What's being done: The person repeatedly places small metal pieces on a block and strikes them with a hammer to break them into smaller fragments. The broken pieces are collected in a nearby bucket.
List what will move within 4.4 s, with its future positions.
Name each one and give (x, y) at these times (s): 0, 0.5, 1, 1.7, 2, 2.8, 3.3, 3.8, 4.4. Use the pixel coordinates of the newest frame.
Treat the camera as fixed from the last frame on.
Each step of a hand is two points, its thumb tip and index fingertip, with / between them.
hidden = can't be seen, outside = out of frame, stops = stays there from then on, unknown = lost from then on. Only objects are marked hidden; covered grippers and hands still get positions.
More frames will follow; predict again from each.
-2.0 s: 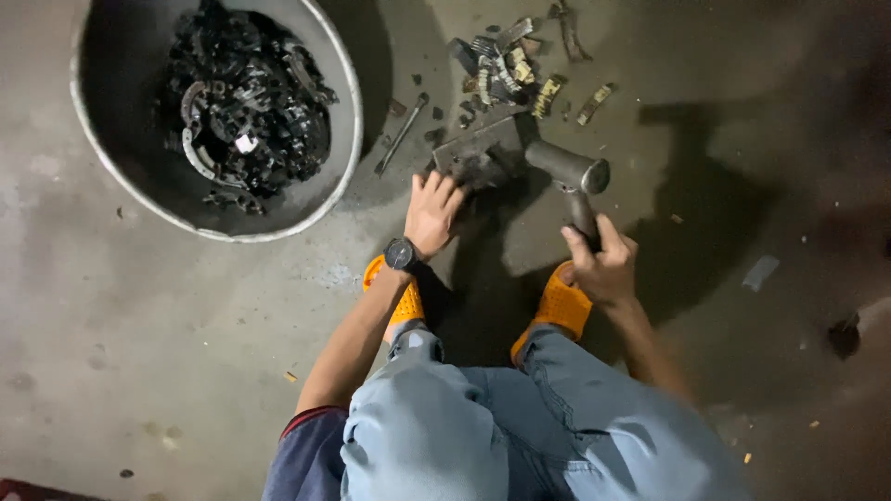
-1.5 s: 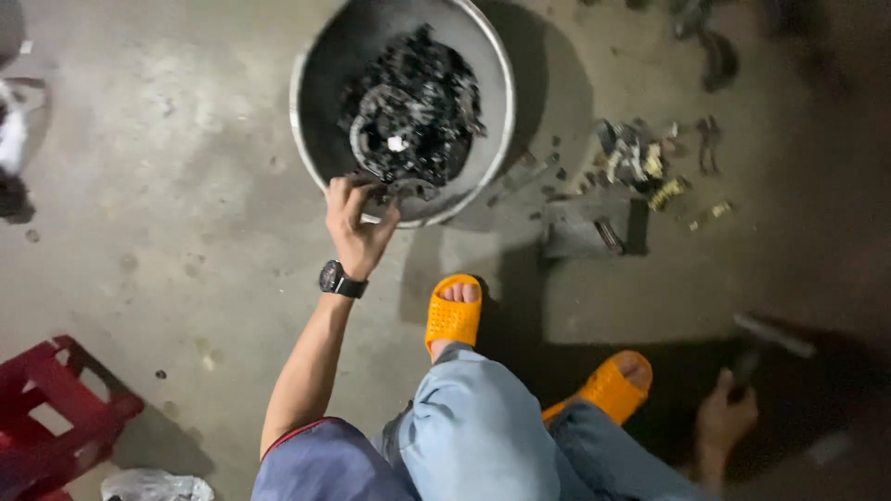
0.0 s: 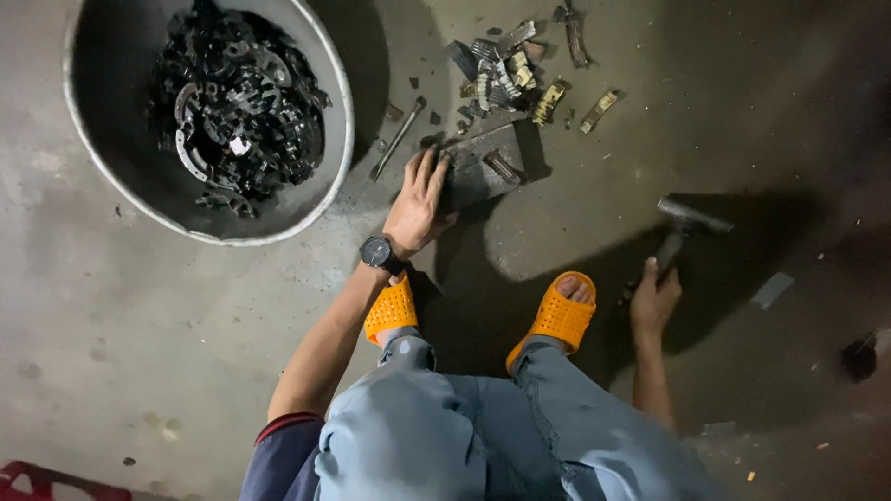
metal hammer: (681, 232) (680, 234) (678, 224) (659, 246) (665, 241) (538, 201) (576, 196) (525, 191) (548, 161)
curved brake shoe with dark lining: hidden hidden hidden outside outside (465, 180) (467, 172) (473, 164) (469, 160)
left hand: (454, 218)/(445, 156) (459, 203)/(458, 143) (476, 130)/(475, 117) outside outside (477, 169)/(461, 162) (478, 186)/(458, 175) (489, 188)/(473, 185) (481, 192)/(463, 191)
right hand: (655, 261)/(648, 265) (654, 262)/(646, 264) (654, 265)/(679, 269) (643, 273)/(659, 281) (647, 270)/(665, 278) (535, 239)/(547, 251) (552, 236)/(554, 246) (523, 223)/(545, 230) (532, 214)/(558, 206)

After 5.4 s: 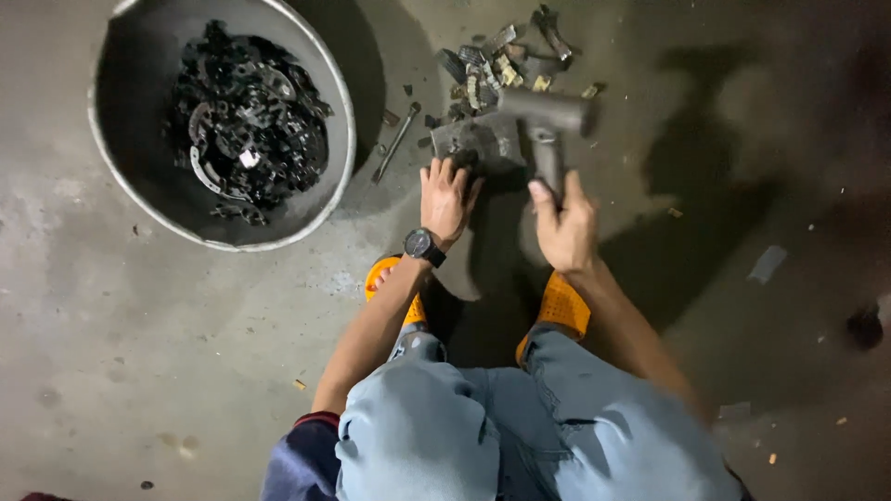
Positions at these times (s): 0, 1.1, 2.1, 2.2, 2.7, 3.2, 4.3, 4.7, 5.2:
metal hammer: (546, 134) (605, 188) (557, 167) (551, 168) (540, 154) (559, 161) (541, 140) (670, 188) (668, 179)
curved brake shoe with dark lining: (465, 157) (463, 152) (480, 154) (477, 150) (478, 146) (481, 153) stops
left hand: (481, 182)/(466, 179) (481, 176)/(464, 179) (468, 167)/(466, 185) (465, 160)/(459, 169) (472, 162)/(455, 164) (475, 168)/(459, 171) (473, 171)/(456, 178) (439, 178)/(423, 160) (413, 142)/(414, 134)
right hand: (540, 186)/(551, 197) (558, 211)/(572, 205) (546, 210)/(555, 222) (542, 211)/(552, 226) (519, 191)/(547, 195) (536, 195)/(559, 188) (542, 191)/(563, 187) (663, 228)/(669, 238) (661, 218)/(684, 205)

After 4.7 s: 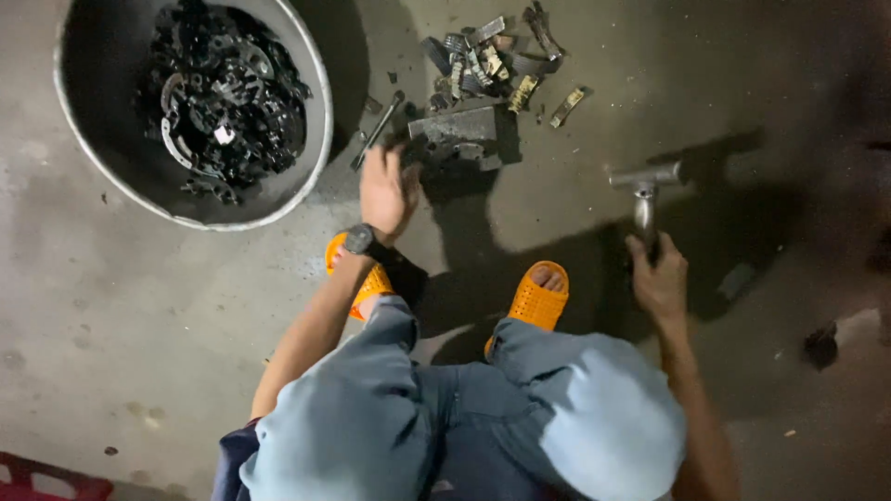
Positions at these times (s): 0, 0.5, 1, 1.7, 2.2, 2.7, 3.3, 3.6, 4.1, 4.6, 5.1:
metal hammer: (645, 199) (642, 190) (651, 179) (611, 132) (507, 86) (430, 94) (433, 107) (466, 36) (471, 55) (454, 44) (458, 32)
steel chisel: (379, 128) (372, 121) (381, 176) (404, 136) (425, 147) (432, 150) (433, 157) (390, 122) (415, 126) (415, 127) (431, 128)
left hand: (418, 173)/(401, 154) (393, 134)/(395, 126) (396, 191)/(389, 178) (417, 140)/(418, 133) (422, 168)/(432, 143) (425, 167)/(437, 142) (436, 167)/(443, 149) (410, 123)/(411, 128) (431, 131)/(429, 131) (431, 133)/(431, 128) (431, 145)/(444, 120)
right hand: (634, 239)/(640, 248) (632, 228)/(656, 217) (623, 198)/(653, 188) (600, 146)/(602, 141) (508, 112)/(519, 105) (437, 111)/(427, 83) (444, 131)/(435, 105) (468, 71)/(479, 78) (474, 89)/(476, 68) (456, 77)/(469, 79) (441, 70)/(457, 47)

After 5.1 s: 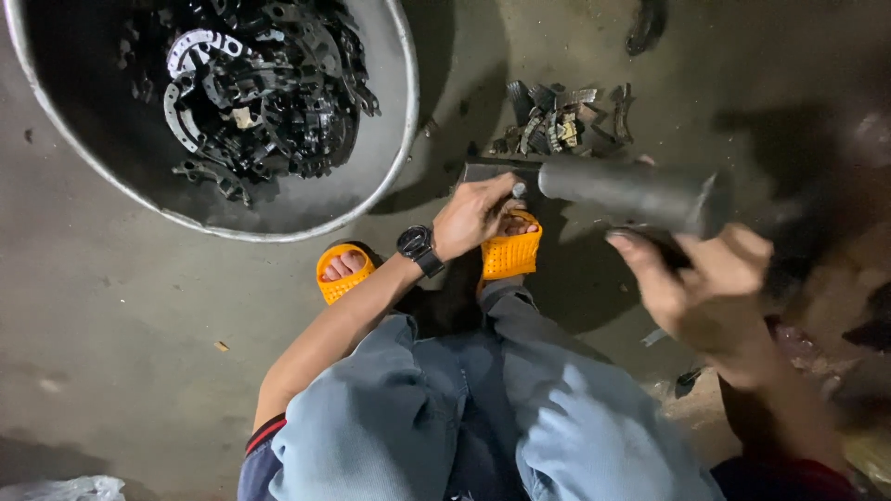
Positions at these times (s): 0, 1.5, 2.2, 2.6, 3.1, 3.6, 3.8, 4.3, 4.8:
metal hammer: (640, 206) (562, 144) (560, 201) (685, 186) (669, 192) (662, 186) (659, 184) (640, 190) (717, 173)
steel chisel: (511, 196) (506, 177) (512, 197) (509, 179) (519, 190) (519, 190) (520, 187) (529, 195) (517, 170)
left hand: (497, 203)/(524, 191) (505, 192)/(536, 168) (516, 208)/(517, 211) (518, 187)/(517, 185) (516, 201)/(533, 188) (511, 201)/(532, 189) (508, 198)/(526, 192) (507, 203)/(524, 201) (508, 183)/(528, 181)
right hand: (607, 231)/(630, 215) (581, 185)/(576, 153) (565, 223)/(584, 214) (662, 217)/(663, 230) (652, 225)/(656, 242) (647, 223)/(650, 228) (644, 221)/(648, 220) (630, 225)/(633, 198) (680, 212)/(692, 214)

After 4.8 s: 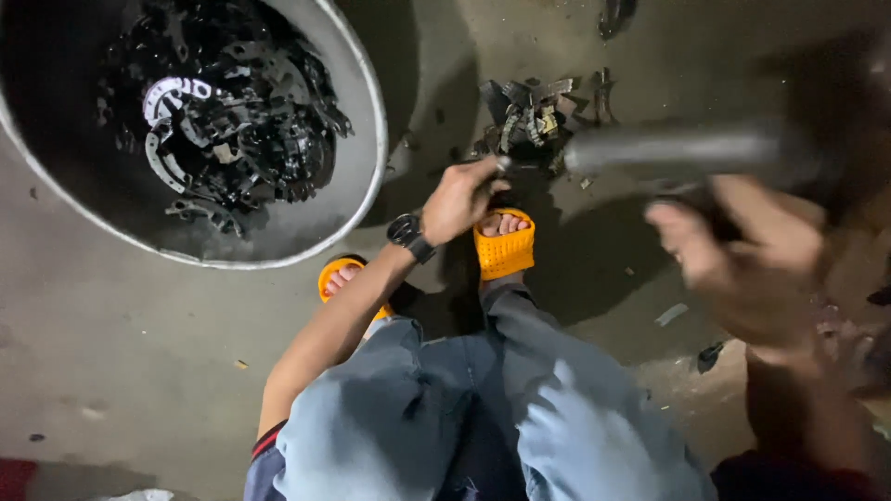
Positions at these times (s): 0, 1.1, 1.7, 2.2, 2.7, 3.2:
metal hammer: (685, 164) (600, 164) (763, 121) (678, 179) (643, 166) (568, 159)
steel chisel: (497, 170) (526, 181) (537, 183) (459, 168) (490, 181) (506, 182)
left hand: (490, 183)/(509, 180) (510, 190)/(527, 187) (511, 192)/(527, 192) (477, 182)/(483, 160) (495, 188)/(499, 182) (489, 189)/(504, 179)
right hand: (650, 207)/(664, 207) (620, 198)/(627, 177) (719, 172)/(726, 186) (663, 205)/(655, 198) (640, 208)/(636, 188) (592, 196)/(603, 186)

